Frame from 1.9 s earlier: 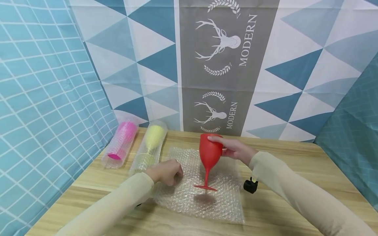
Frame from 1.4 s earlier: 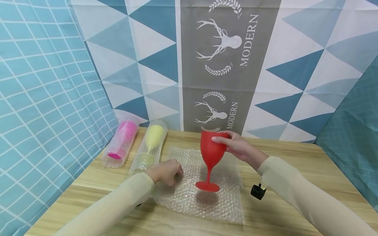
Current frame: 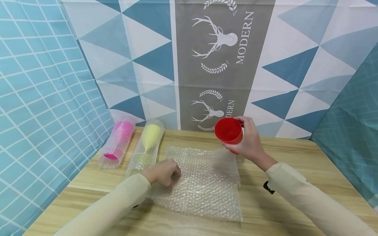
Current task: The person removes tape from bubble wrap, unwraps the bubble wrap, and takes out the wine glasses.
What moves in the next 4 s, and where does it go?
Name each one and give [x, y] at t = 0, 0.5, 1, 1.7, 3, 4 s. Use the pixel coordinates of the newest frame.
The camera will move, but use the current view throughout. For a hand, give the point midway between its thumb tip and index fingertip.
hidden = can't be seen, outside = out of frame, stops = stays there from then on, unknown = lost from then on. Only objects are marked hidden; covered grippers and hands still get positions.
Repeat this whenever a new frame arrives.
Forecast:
red plastic wine glass: [229, 134] [239, 131] [249, 126] [261, 124] [269, 126] [270, 125]
left hand: [171, 184] [171, 184] [172, 183] [172, 183] [172, 181] [148, 147]
right hand: [226, 131] [236, 128] [246, 122] [260, 117] [273, 116] [277, 113]

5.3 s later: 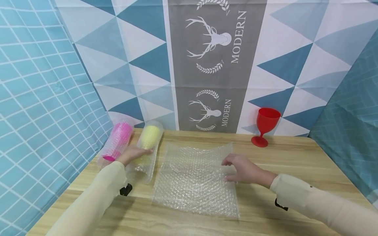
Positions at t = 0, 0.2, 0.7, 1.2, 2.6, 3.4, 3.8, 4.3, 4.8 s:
yellow plastic wine glass: [146, 146] [146, 146] [145, 145] [148, 143] [183, 161] [186, 164] stops
clear bubble wrap sheet: [145, 153] [145, 153] [144, 152] [146, 151] [179, 173] [184, 175] stops
left hand: [140, 151] [139, 151] [136, 146] [140, 145] [174, 171] [177, 173] [177, 174] [176, 166] [180, 167]
right hand: [221, 173] [221, 179] [221, 186] [221, 187] [220, 189] [220, 189] [219, 189] [219, 189] [215, 177]

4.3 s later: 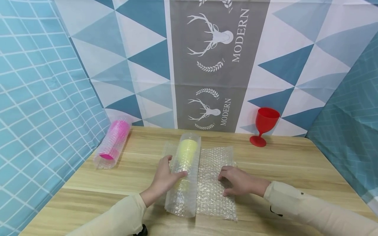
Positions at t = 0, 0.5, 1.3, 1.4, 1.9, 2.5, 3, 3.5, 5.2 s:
right hand: [218, 189] [215, 177] [199, 157] [197, 156] [192, 151] [189, 150] [189, 152] stops

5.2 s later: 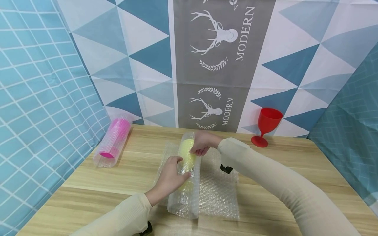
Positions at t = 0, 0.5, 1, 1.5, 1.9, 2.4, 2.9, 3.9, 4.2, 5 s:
clear bubble wrap sheet: [203, 181] [203, 181] [203, 181] [206, 182] [206, 182] [208, 181] [234, 186] stops
right hand: [190, 154] [191, 154] [191, 154] [193, 154] [193, 155] [193, 154] [194, 153] [195, 152] [196, 152] [206, 150]

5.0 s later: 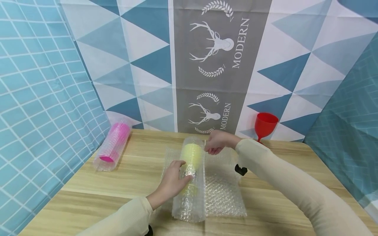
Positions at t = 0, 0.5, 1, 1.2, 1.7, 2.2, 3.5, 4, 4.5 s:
yellow plastic wine glass: [191, 168] [192, 168] [192, 169] [192, 168] [192, 168] [193, 168] [192, 163] [190, 165] [184, 164]
clear bubble wrap sheet: [191, 180] [196, 181] [199, 182] [199, 182] [200, 182] [200, 182] [200, 182] [199, 182] [196, 182]
left hand: [185, 171] [184, 171] [185, 172] [185, 171] [186, 172] [186, 172] [192, 175] [188, 180] [183, 184]
right hand: [204, 152] [217, 157] [222, 162] [222, 164] [221, 164] [208, 173] [214, 195] stops

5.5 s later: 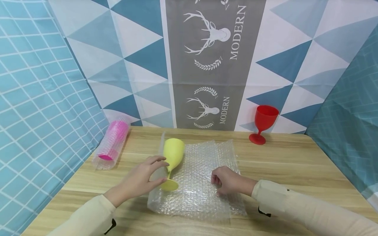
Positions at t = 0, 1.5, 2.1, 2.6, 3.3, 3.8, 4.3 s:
yellow plastic wine glass: [172, 161] [197, 162] stops
clear bubble wrap sheet: [188, 180] [180, 178] stops
left hand: [164, 174] [146, 180] [144, 177] stops

